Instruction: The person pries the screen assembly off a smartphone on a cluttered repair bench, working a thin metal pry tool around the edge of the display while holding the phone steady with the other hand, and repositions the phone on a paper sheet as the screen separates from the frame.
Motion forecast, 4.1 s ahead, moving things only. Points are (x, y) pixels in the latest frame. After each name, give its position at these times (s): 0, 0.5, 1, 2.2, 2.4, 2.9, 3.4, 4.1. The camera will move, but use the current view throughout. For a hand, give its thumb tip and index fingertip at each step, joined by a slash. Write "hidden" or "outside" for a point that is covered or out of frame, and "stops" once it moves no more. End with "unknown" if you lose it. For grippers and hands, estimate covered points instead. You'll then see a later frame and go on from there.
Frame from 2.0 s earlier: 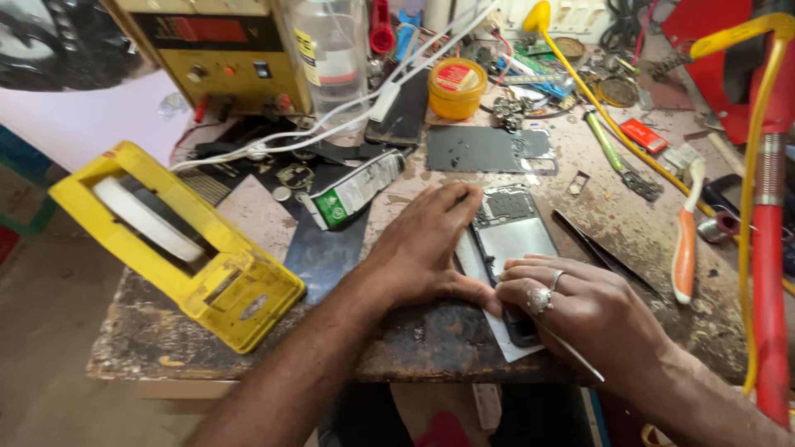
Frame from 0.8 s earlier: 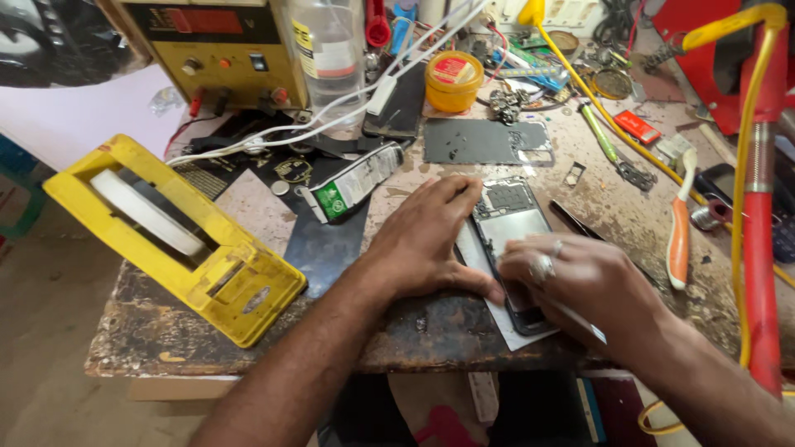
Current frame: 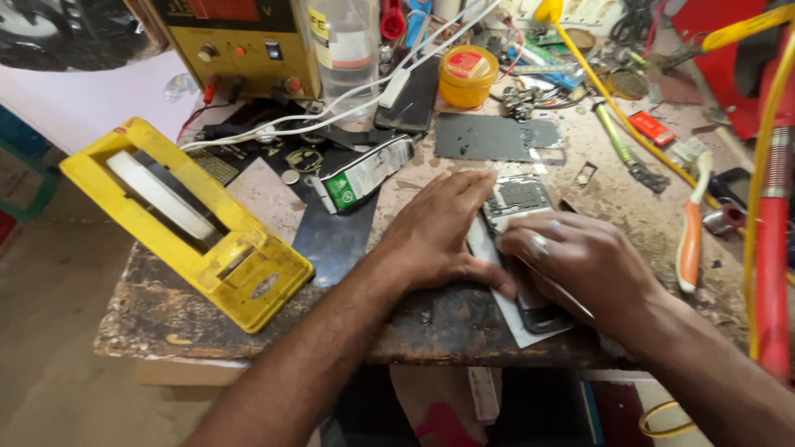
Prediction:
thin metal pry tool: (547, 278) (571, 302) (574, 289) (544, 291) (589, 378) (592, 386) (576, 383) (596, 398)
left hand: (511, 299)/(492, 170) (511, 296)/(467, 131) (516, 298)/(469, 127) (499, 318)/(473, 139) (498, 319)/(480, 140) (495, 318)/(478, 138) (496, 318)/(476, 139) (495, 320)/(478, 145)
right hand: (529, 269)/(508, 250) (533, 275)/(525, 262) (543, 271)/(527, 257) (526, 283)/(511, 259) (552, 345)/(531, 318) (552, 348)/(530, 319) (548, 343)/(526, 313) (549, 352)/(529, 321)

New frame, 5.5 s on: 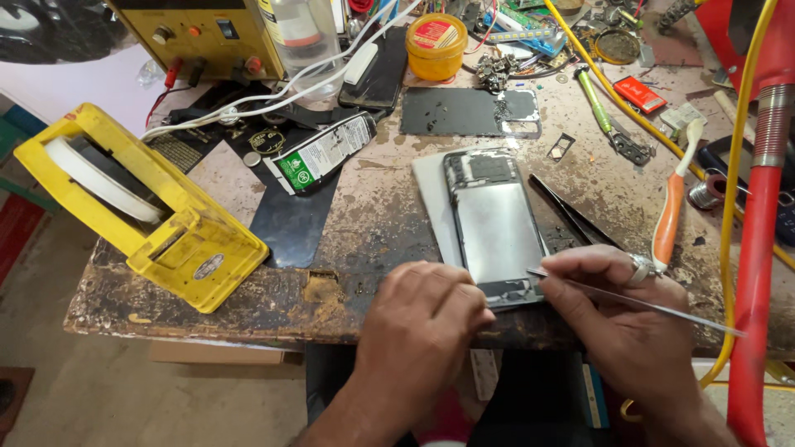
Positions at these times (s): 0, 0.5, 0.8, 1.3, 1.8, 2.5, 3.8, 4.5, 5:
opened smartphone: (493, 228) (501, 224) (501, 224) (501, 224) (502, 223) stops
thin metal pry tool: (635, 303) (627, 371) (636, 307) (604, 303) (575, 317) (572, 322) (563, 336) (562, 318) (549, 318)
left hand: (490, 314)/(475, 299) (508, 380)/(505, 356) (463, 334)/(459, 325) (493, 311)/(450, 242) (495, 311)/(462, 260) (496, 314)/(461, 259) (484, 309)/(460, 253) (495, 310)/(453, 240) (503, 313)/(455, 232)
right hand: (554, 288)/(555, 270) (541, 377)/(549, 358) (587, 308)/(588, 304) (547, 311)/(546, 297) (538, 321)/(533, 310) (531, 329)/(524, 316) (516, 327)/(507, 318) (507, 298)/(507, 284) (512, 297)/(501, 284)

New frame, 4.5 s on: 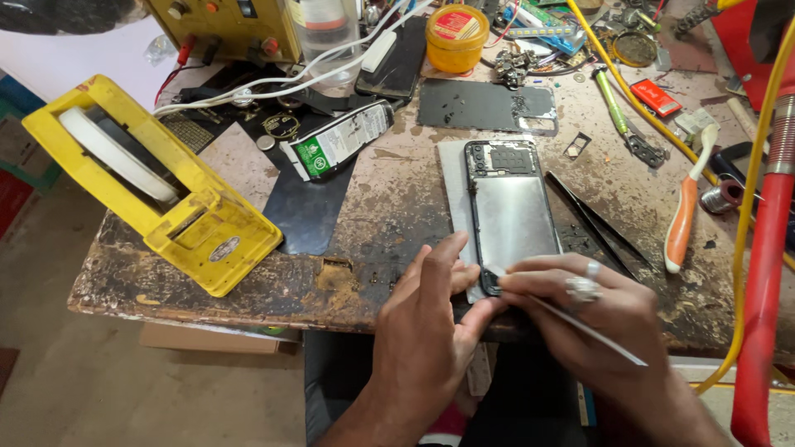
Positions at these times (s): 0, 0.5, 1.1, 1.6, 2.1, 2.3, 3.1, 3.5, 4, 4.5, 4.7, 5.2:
thin metal pry tool: (566, 317) (554, 316) (571, 347) (568, 343) (559, 335) (557, 325) (595, 313) (595, 308) (574, 314) (565, 323) stops
left hand: (498, 307)/(462, 235) (506, 310)/(464, 228) (509, 310)/(468, 227) (512, 308)/(474, 227) (509, 312)/(471, 227) (517, 306)/(470, 228) (499, 316)/(463, 234) (486, 280)/(469, 247) (455, 259)/(472, 243) (451, 308)/(465, 252) (436, 255)/(456, 210) (441, 250)/(427, 207)
right hand: (512, 294)/(513, 281) (517, 294)/(507, 280) (536, 324)/(525, 303) (538, 320)/(515, 296) (528, 314)/(514, 292) (523, 300)/(515, 282) (539, 282)/(547, 271) (548, 276)/(544, 264) (523, 295)/(534, 266) (506, 310)/(530, 279) (504, 307)/(527, 278) (513, 302)/(531, 274)

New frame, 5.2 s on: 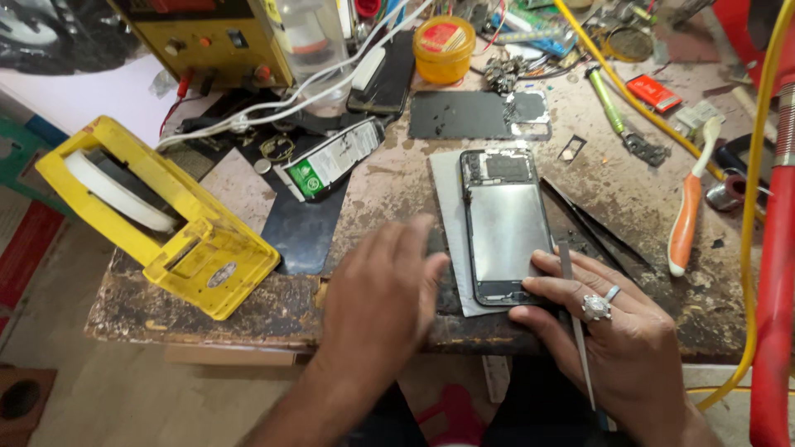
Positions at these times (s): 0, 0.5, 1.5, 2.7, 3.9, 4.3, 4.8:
opened smartphone: (507, 227) (517, 223) (540, 229) stops
thin metal pry tool: (576, 325) (648, 302) (548, 355) (572, 362) (569, 331) (555, 299) (584, 340)
left hand: (444, 259)/(427, 217) (447, 147)/(423, 156) (460, 179)/(484, 125) (492, 297)/(495, 122) (505, 296)/(487, 109) (502, 295)/(488, 110) (496, 294)/(490, 118)
right hand: (521, 308)/(537, 279) (593, 284)/(584, 261) (510, 323)/(502, 288) (538, 337)/(518, 305) (547, 311)/(529, 287) (524, 283)/(511, 259) (534, 324)/(546, 305)

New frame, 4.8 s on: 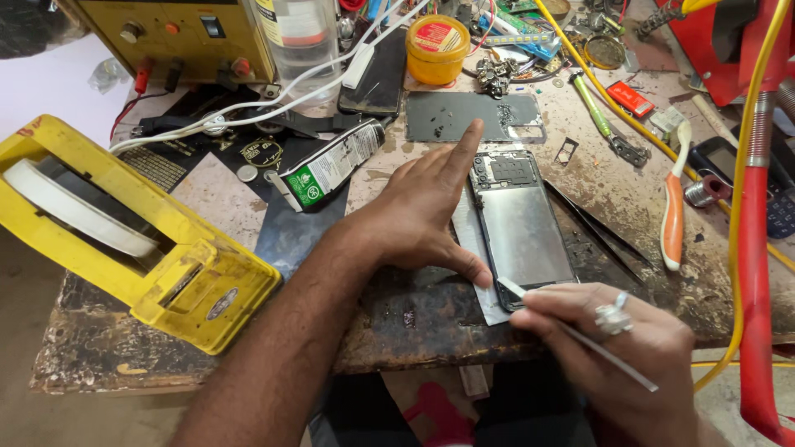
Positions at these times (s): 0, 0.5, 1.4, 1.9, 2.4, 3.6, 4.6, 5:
thin metal pry tool: (576, 334) (559, 358) (529, 259) (519, 248) (541, 196) (573, 217) (575, 209) (576, 211)
left hand: (483, 294)/(470, 120) (481, 292)/(471, 123) (488, 281)/(460, 110) (485, 280)/(458, 114) (474, 203)/(466, 174) (550, 406)/(533, 400) (439, 229)/(427, 226) (409, 266)/(410, 257)
right hand: (528, 322)/(538, 303) (532, 329)/(511, 300) (498, 250)/(489, 229) (500, 244)/(493, 227) (503, 201)/(500, 191) (520, 213)/(518, 200) (523, 199)/(523, 186) (524, 198)/(523, 185)

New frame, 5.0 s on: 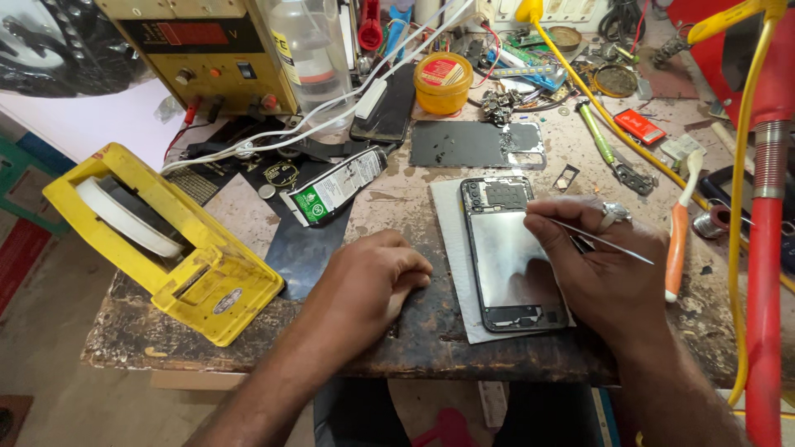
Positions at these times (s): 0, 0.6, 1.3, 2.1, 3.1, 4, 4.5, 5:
thin metal pry tool: (590, 237) (594, 239) (554, 247) (535, 298) (542, 291) (549, 280) (552, 261) (550, 256)
left hand: (419, 284)/(421, 276) outside/(558, 429) (481, 177)/(457, 104) (501, 300)/(485, 141) (511, 301)/(489, 129) (506, 294)/(483, 129) stops
right hand: (536, 222)/(536, 209) (538, 226)/(537, 216) (516, 248)/(523, 231) (500, 282)/(504, 267) (510, 278)/(501, 253) (521, 268)/(516, 258) (514, 255)/(516, 241) (517, 255)/(517, 239)

